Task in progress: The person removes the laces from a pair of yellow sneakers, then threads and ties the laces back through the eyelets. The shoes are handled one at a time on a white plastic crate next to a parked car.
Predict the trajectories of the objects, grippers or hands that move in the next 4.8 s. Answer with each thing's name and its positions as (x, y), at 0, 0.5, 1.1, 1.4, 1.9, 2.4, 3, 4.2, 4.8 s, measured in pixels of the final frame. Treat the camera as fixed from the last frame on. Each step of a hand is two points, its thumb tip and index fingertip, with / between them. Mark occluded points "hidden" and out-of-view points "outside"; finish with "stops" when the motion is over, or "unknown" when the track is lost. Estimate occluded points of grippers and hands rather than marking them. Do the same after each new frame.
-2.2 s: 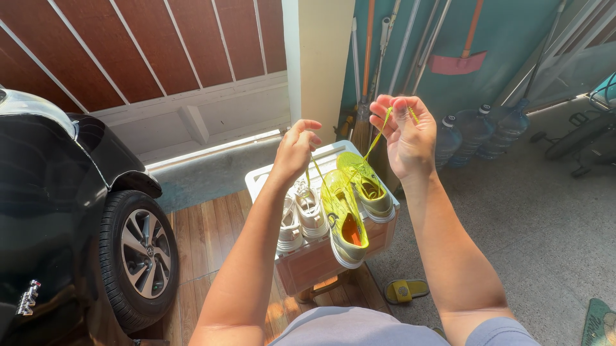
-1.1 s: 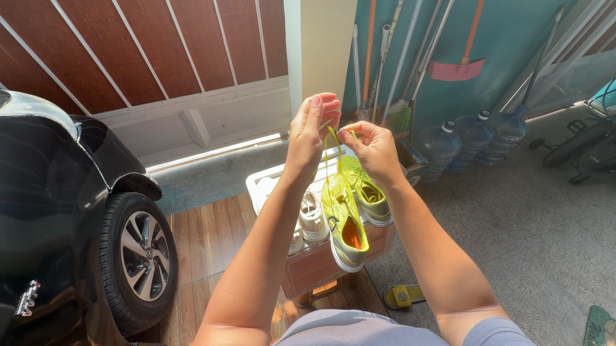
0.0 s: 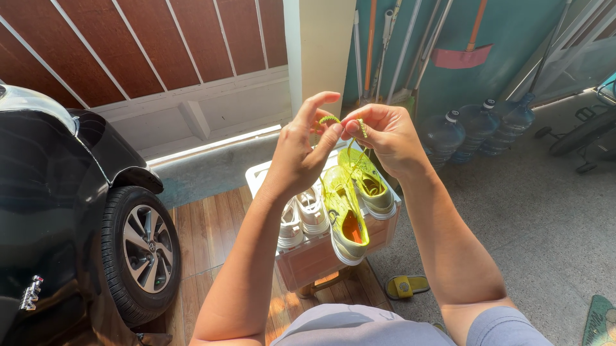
yellow shoelace: (345, 142) (336, 136) (340, 158) (337, 152) (334, 189) (344, 193) (348, 189) (343, 148) (352, 136)
left hand: (337, 125)/(334, 103) (326, 129)/(321, 128) (346, 159)/(346, 155) (330, 144)/(335, 140) (323, 170)/(332, 164) (350, 194)/(340, 181) (349, 199)/(345, 186) (337, 118)/(344, 109) (316, 80)/(329, 70)
right hand: (352, 124)/(346, 122) (351, 131)/(346, 128) (334, 134)/(327, 133) (354, 143)/(344, 143) (347, 193)/(348, 186) (349, 195)/(349, 189) (356, 187)/(356, 187) (338, 143)/(336, 152) (359, 105)/(351, 111)

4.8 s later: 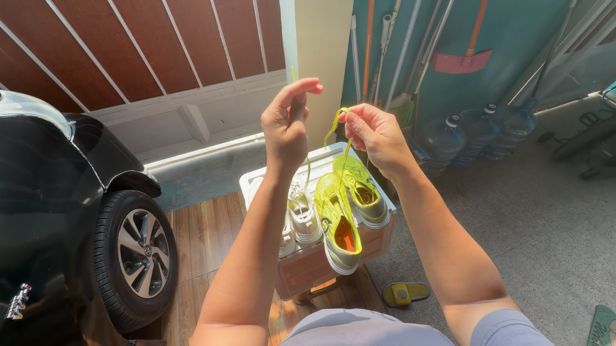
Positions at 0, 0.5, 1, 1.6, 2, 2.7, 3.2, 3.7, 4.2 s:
yellow shoelace: (342, 146) (356, 145) (355, 138) (357, 119) (355, 113) (357, 134) (397, 176) (354, 196) (331, 206)
left hand: (303, 90)/(316, 80) (329, 86)/(324, 56) (344, 67)/(354, 61) (359, 50)/(370, 37) (360, 54)/(369, 31) (340, 131)/(349, 136) (315, 192)/(294, 179) (343, 217)/(331, 204) (340, 216)/(320, 210)
right hand: (349, 114)/(341, 119) (367, 98)/(360, 96) (372, 78)/(365, 73) (365, 58)/(365, 52) (364, 58)/(362, 53) (388, 71)/(379, 73) (400, 97)/(393, 99) (350, 176)/(346, 177) (344, 205)/(341, 200)

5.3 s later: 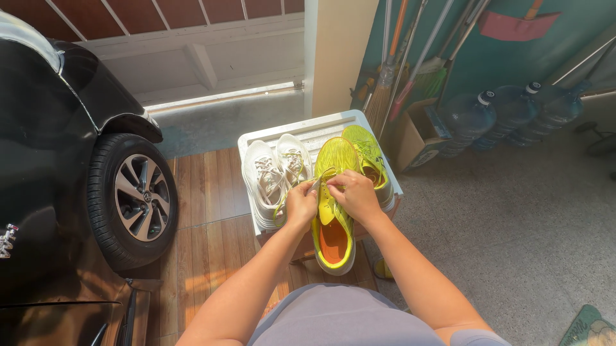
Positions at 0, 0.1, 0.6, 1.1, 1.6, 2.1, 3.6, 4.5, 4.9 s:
yellow sneaker: (334, 207) (330, 209) (314, 221) (307, 233) (310, 225) (318, 216) (265, 208) (280, 193) (300, 185)
yellow shoelace: (322, 179) (319, 181) (305, 193) (299, 207) (296, 207) (306, 201) (267, 215) (280, 173) (269, 175)
left hand: (314, 190)/(318, 183) (312, 190)/(316, 182) (301, 201)/(305, 191) (291, 221)/(290, 195) (296, 220)/(293, 197) (304, 205)/(305, 199) (249, 177)/(268, 172) (273, 193)/(267, 186) (217, 171)/(229, 169)
right hand: (330, 187)/(330, 183) (325, 189)/(327, 186) (311, 201)/(314, 198) (304, 212)/(310, 208) (296, 219)/(306, 211) (304, 215)/(310, 213) (274, 246)/(291, 238) (282, 224)/(305, 227) (300, 212)/(323, 222)

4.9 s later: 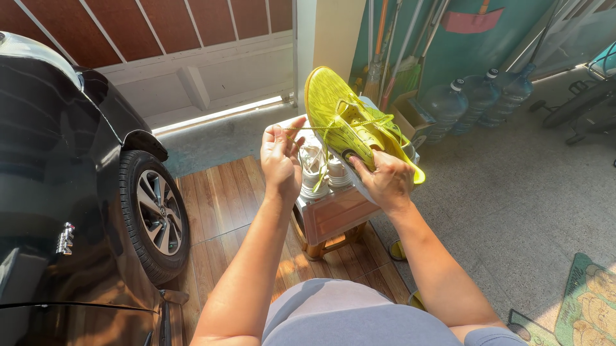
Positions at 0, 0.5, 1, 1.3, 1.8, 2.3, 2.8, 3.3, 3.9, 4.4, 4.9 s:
yellow sneaker: (354, 127) (344, 127) (345, 126) (343, 129) (362, 122) (350, 125) (353, 114) (368, 111) (362, 131) (389, 139) (384, 137)
yellow shoelace: (322, 127) (328, 125) (326, 124) (325, 126) (327, 137) (330, 154) (325, 148) (327, 143) (328, 136) (321, 101) (366, 131)
left hand: (278, 128)/(286, 128) (327, 138)/(322, 141) (326, 143)/(316, 136) (326, 139)/(319, 140) (279, 120)/(285, 122) (336, 138)/(330, 138) (326, 135)/(330, 141) (316, 163)/(310, 162) (304, 102)/(312, 104) (248, 68)/(249, 46) (368, 130)/(360, 114)
right hand: (350, 159)/(371, 166) (344, 164)/(363, 169) (348, 163)/(364, 163) (345, 166)/(361, 166) (362, 156)/(379, 162) (354, 162)/(369, 161) (358, 152)/(373, 151) (368, 146)/(384, 152) (364, 162)/(379, 163) (385, 158)/(397, 158) (382, 158)/(391, 155)

